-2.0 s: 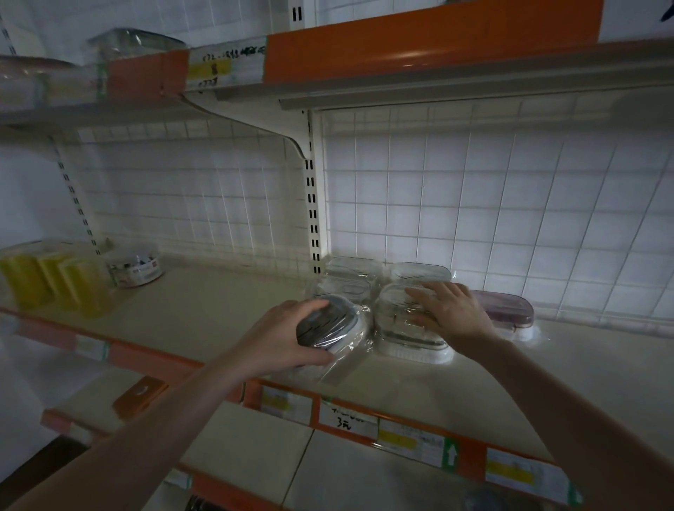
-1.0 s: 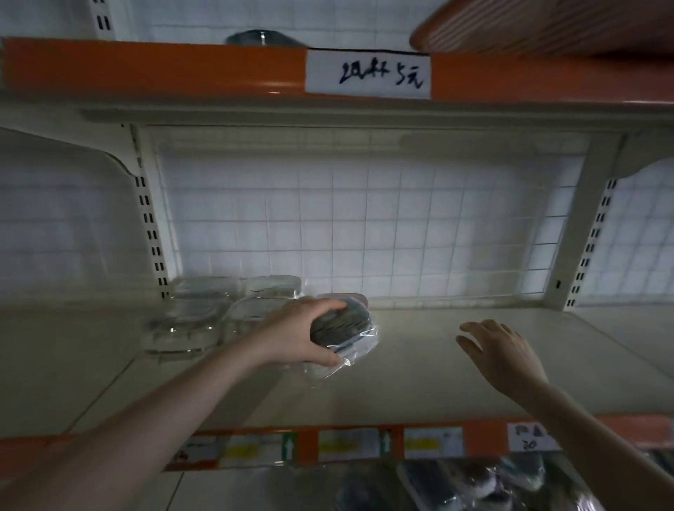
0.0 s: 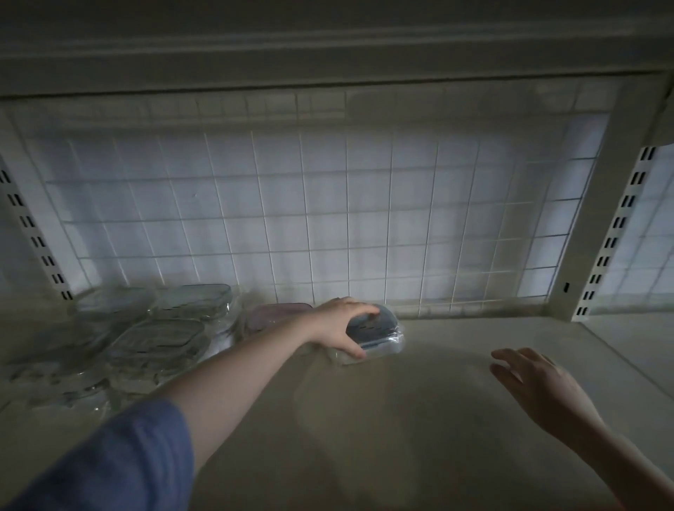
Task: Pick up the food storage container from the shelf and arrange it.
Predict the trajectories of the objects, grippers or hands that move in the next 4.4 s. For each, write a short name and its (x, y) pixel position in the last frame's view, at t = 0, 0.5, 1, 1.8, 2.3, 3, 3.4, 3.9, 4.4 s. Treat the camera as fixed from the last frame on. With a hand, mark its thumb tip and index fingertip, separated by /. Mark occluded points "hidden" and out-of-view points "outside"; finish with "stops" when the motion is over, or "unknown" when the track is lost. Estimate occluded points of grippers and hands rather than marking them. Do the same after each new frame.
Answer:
left hand: (366, 354)/(377, 305) (364, 342)/(381, 302) (359, 335)/(352, 307) outside outside outside outside outside outside
right hand: (494, 373)/(493, 363) (493, 374)/(493, 365) (489, 375)/(488, 358) outside/(447, 500) outside outside outside outside outside

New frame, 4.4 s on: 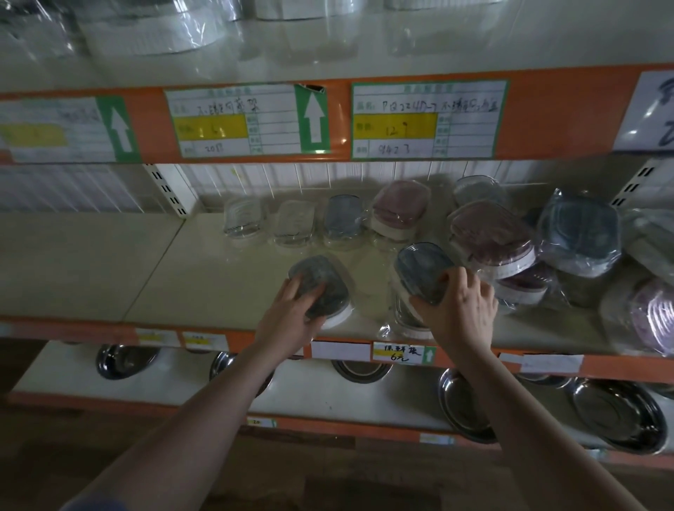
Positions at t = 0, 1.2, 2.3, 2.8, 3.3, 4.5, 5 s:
blue-lidded food container in plastic wrap: (321, 289) (307, 282) (179, 458) hidden outside outside outside
blue-lidded food container in plastic wrap: (424, 274) (426, 288) (554, 395) hidden outside outside outside
left hand: (323, 313)/(321, 277) (330, 304)/(292, 258) outside/(144, 343) unknown
right hand: (411, 299)/(444, 281) (412, 316)/(440, 274) outside/(608, 318) unknown

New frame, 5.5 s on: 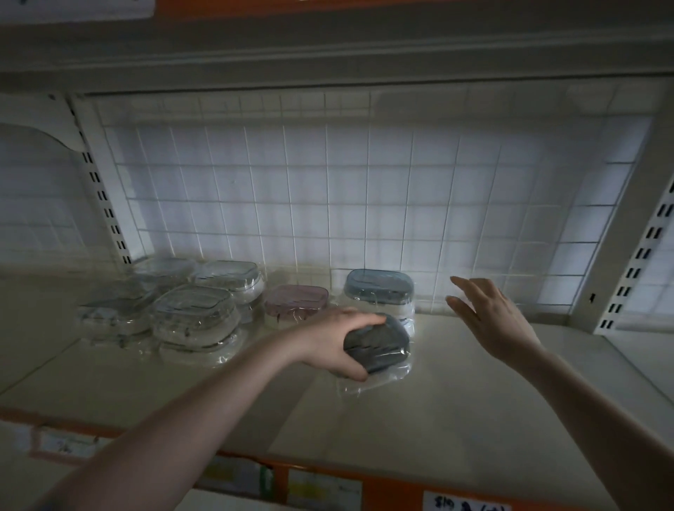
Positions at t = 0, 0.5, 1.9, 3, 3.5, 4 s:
left hand: (367, 371)/(386, 310) (371, 371)/(399, 330) (353, 403)/(340, 353) outside outside/(399, 505) outside/(414, 465)
right hand: (450, 300)/(453, 280) (481, 336)/(482, 313) (480, 417)/(494, 392) outside outside outside/(522, 500)

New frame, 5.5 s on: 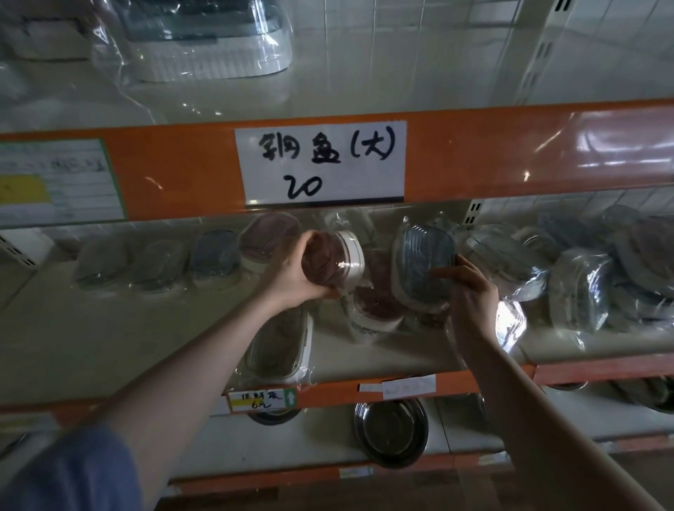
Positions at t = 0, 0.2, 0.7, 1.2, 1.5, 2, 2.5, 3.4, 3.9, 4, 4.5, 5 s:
pink-lidded food container in plastic wrap: (333, 259) (329, 246) (321, 242) (327, 251) (350, 241) (319, 271) (199, 370) hidden hidden outside outside (57, 43)
blue-lidded food container in plastic wrap: (424, 266) (416, 268) (410, 272) (417, 283) (438, 283) (433, 289) (418, 363) hidden hidden outside outside outside
left hand: (339, 296)/(315, 232) (342, 278)/(303, 221) (338, 256)/(289, 215) (349, 266)/(301, 216) (367, 261)/(322, 211) (344, 288)/(289, 231) (230, 412)/(146, 315) unknown
right hand: (448, 290)/(429, 272) (408, 260)/(430, 269) (394, 291)/(436, 255) (394, 292)/(442, 267) (420, 296)/(460, 271) (408, 310)/(454, 278) (369, 388)/(442, 335) unknown

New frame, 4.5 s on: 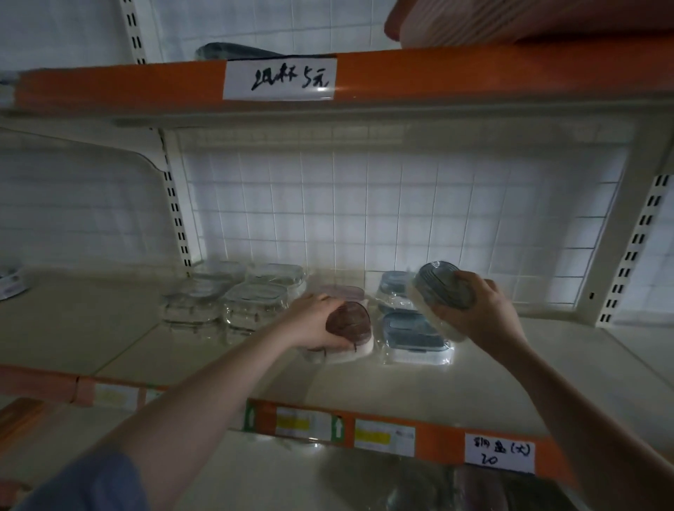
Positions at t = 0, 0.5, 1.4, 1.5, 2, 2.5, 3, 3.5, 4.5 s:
blue-lidded food container in plastic wrap: (441, 292) (433, 304) (416, 320) (416, 319) (413, 316) stops
left hand: (356, 345)/(350, 299) (339, 342)/(355, 299) (337, 333)/(351, 295) (340, 331)/(351, 295) (346, 330)/(343, 299) (354, 355)/(335, 327) (347, 447)/(324, 405) outside (249, 476)/(241, 442)
right hand: (433, 306)/(453, 274) (426, 321)/(438, 284) (419, 338)/(405, 300) (424, 334)/(406, 300) (423, 322)/(421, 291) (472, 362)/(476, 334) (531, 490)/(537, 456) outside (309, 484)/(323, 460)

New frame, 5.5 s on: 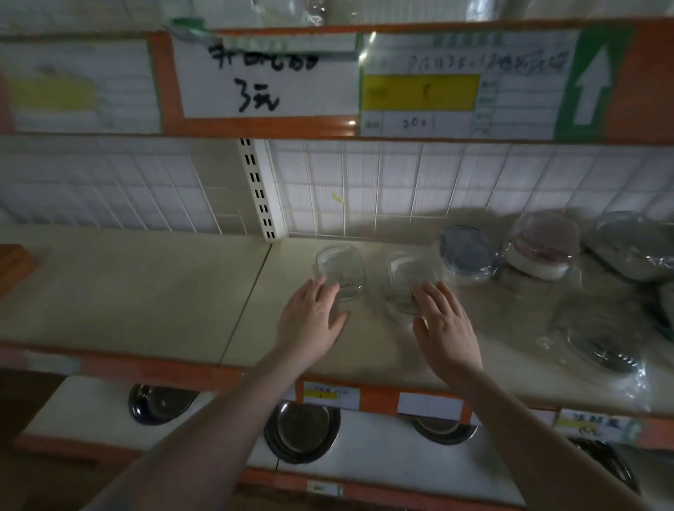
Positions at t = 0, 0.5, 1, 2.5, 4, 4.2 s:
clear-lidded food container in plastic wrap: (340, 272) (333, 295) (339, 308) hidden outside outside
clear-lidded food container in plastic wrap: (413, 282) (417, 315) (423, 327) hidden outside outside
left hand: (346, 307)/(336, 280) (361, 307)/(317, 278) (359, 335)/(323, 284) unknown
right hand: (419, 317)/(416, 296) (389, 335)/(438, 301) (403, 349)/(439, 304) unknown

